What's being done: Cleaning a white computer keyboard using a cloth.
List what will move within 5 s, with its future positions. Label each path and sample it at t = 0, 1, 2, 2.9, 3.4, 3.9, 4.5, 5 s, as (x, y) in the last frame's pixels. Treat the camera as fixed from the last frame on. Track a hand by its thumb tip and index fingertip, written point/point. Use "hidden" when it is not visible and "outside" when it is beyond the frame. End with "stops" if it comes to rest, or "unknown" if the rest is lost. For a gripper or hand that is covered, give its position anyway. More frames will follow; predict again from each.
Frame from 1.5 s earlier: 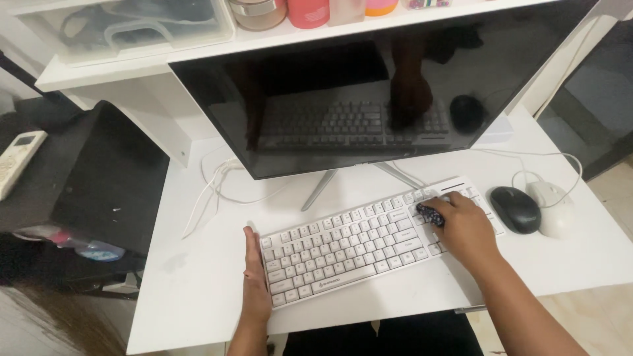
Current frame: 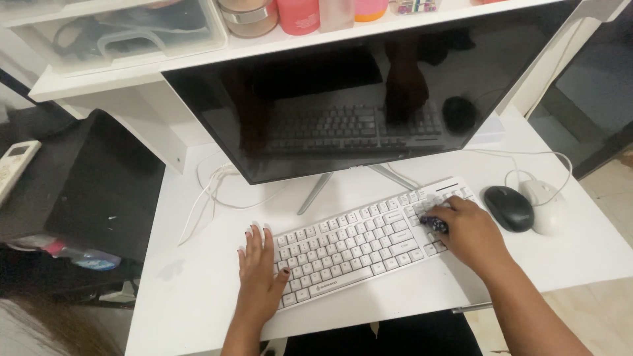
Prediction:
dark patterned cloth: (435, 224) (439, 228) (417, 203) (456, 208) (450, 209) (460, 229) (451, 196) (476, 232)
left hand: (284, 267)/(266, 229) (297, 267)/(272, 229) (295, 268)/(270, 232) (293, 271)/(271, 232) (293, 270)/(271, 232) (290, 272)/(271, 231) (294, 267)/(271, 231) (287, 272)/(269, 231)
right hand: (442, 237)/(430, 214) (440, 238)/(438, 220) (420, 207)/(410, 197) (467, 217)/(454, 196) (457, 215)/(446, 196) (467, 239)/(454, 218) (458, 204)/(449, 183) (482, 241)/(471, 219)

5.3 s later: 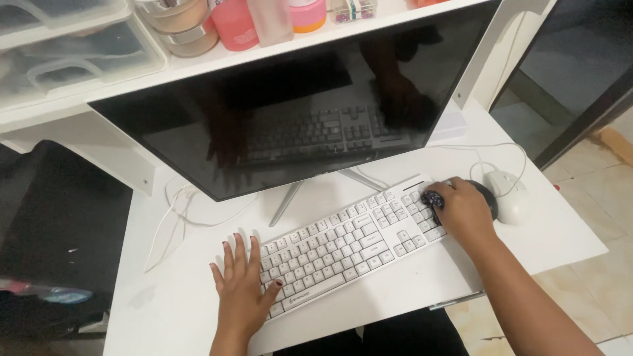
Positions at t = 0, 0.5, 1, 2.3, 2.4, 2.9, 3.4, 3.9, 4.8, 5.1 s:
dark patterned cloth: (433, 201) (458, 224) (437, 192) (433, 247) (446, 234) (434, 235) (413, 227) (419, 207) (422, 176) (422, 178)
left hand: (278, 281)/(254, 238) (325, 275)/(300, 234) (336, 270)/(313, 227) (366, 265)/(342, 218) (367, 265)/(344, 218) (376, 269)/(349, 223) (372, 284)/(347, 221) stops
right hand: (435, 205)/(430, 190) (462, 230)/(453, 212) (444, 201)/(435, 179) (435, 255)/(424, 230) (449, 244)/(440, 222) (437, 241)/(427, 219) (416, 232)/(408, 212) (419, 208)/(416, 191) (430, 179)/(422, 168) (430, 181)/(419, 174)

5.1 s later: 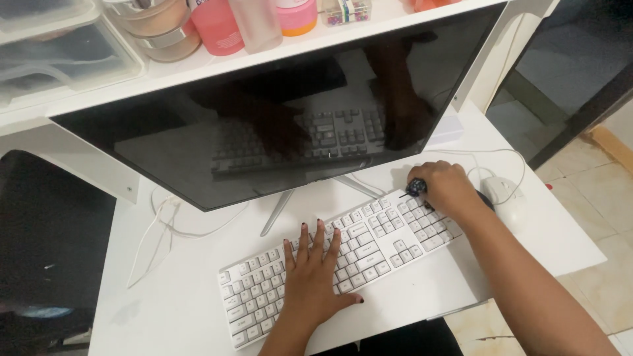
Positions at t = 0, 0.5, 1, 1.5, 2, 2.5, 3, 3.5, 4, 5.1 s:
white computer keyboard: (340, 255) (343, 256) (342, 256) (341, 256) (341, 256) (338, 258) (340, 262) (345, 264) (342, 268) (356, 253)
dark patterned cloth: (416, 188) (414, 193) (408, 195) (410, 194) (415, 195) (435, 224) (413, 248) (421, 253) (432, 227) (368, 232)
left hand: (363, 300)/(336, 231) (360, 301)/(333, 231) (360, 301)/(332, 232) (360, 300)/(331, 232) (359, 300)/(330, 231) (356, 301)/(330, 231) (333, 320)/(312, 238) (301, 312)/(262, 243) (240, 284)/(221, 256) (219, 268)/(241, 259)
right hand: (425, 191)/(414, 183) (419, 199)/(407, 189) (420, 204)/(405, 195) (420, 196)/(406, 193) (429, 198)/(412, 195) (439, 232)/(434, 214) (419, 262)/(410, 241) (423, 271)/(410, 245) (435, 232)/(433, 213) (364, 243)/(364, 221)

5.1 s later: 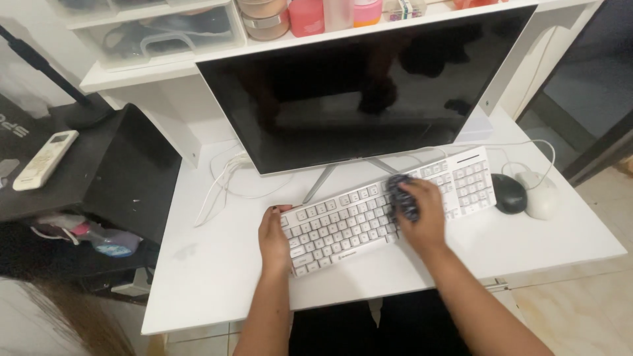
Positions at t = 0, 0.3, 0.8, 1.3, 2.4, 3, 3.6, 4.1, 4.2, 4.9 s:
dark patterned cloth: (402, 198) (354, 229) (327, 237) (394, 200) (370, 208) (352, 234) (351, 227) (348, 230) (357, 227) (359, 224)
right hand: (397, 208)/(399, 187) (351, 232)/(345, 230) (328, 240)/(313, 230) (392, 199)/(385, 186) (370, 207)/(361, 196) (349, 235)/(342, 228) (347, 227)/(345, 223) (357, 240)/(339, 217) (369, 240)/(350, 213) (363, 221)/(352, 209)

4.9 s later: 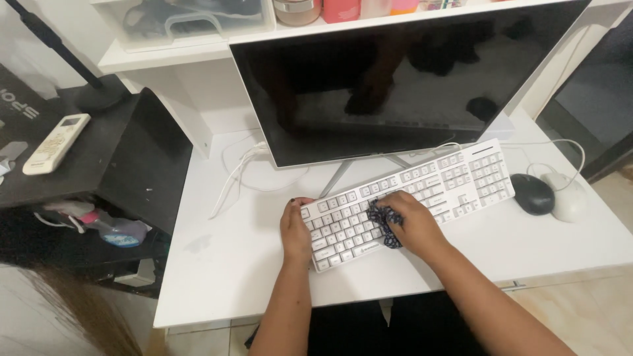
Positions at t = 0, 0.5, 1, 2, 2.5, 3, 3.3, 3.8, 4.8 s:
dark patterned cloth: (385, 221) (370, 225) (376, 259) (378, 263) (405, 250) (417, 245) (371, 267) (379, 260) (407, 251)
right hand: (389, 217)/(378, 205) (374, 222)/(367, 214) (378, 257)/(367, 247) (383, 274)/(374, 255) (405, 260)/(400, 242) (411, 252)/(414, 239) (367, 271)/(367, 260) (373, 265)/(374, 253) (407, 254)/(399, 242)

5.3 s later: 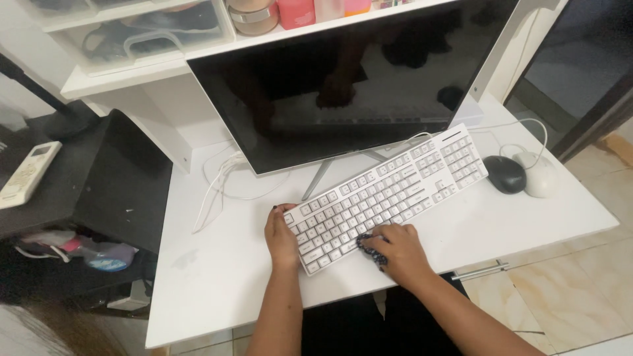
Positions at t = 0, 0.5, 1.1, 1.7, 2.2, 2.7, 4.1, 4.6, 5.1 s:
dark patterned cloth: (372, 251) (348, 261) (355, 249) (331, 258) (296, 234) (304, 223) (379, 185) (408, 173) (423, 169)
left hand: (278, 210)/(299, 207) (277, 213)/(297, 207) (278, 214)/(298, 207) (277, 213)/(297, 208) (261, 214)/(292, 206) (266, 211)/(296, 209) stops
right hand: (376, 256)/(364, 245) (342, 262)/(336, 256) (360, 252)/(346, 241) (334, 259)/(325, 253) (295, 230)/(289, 229) (314, 223)/(301, 217) (388, 197)/(374, 179) (415, 186)/(405, 165) (426, 173)/(419, 157)

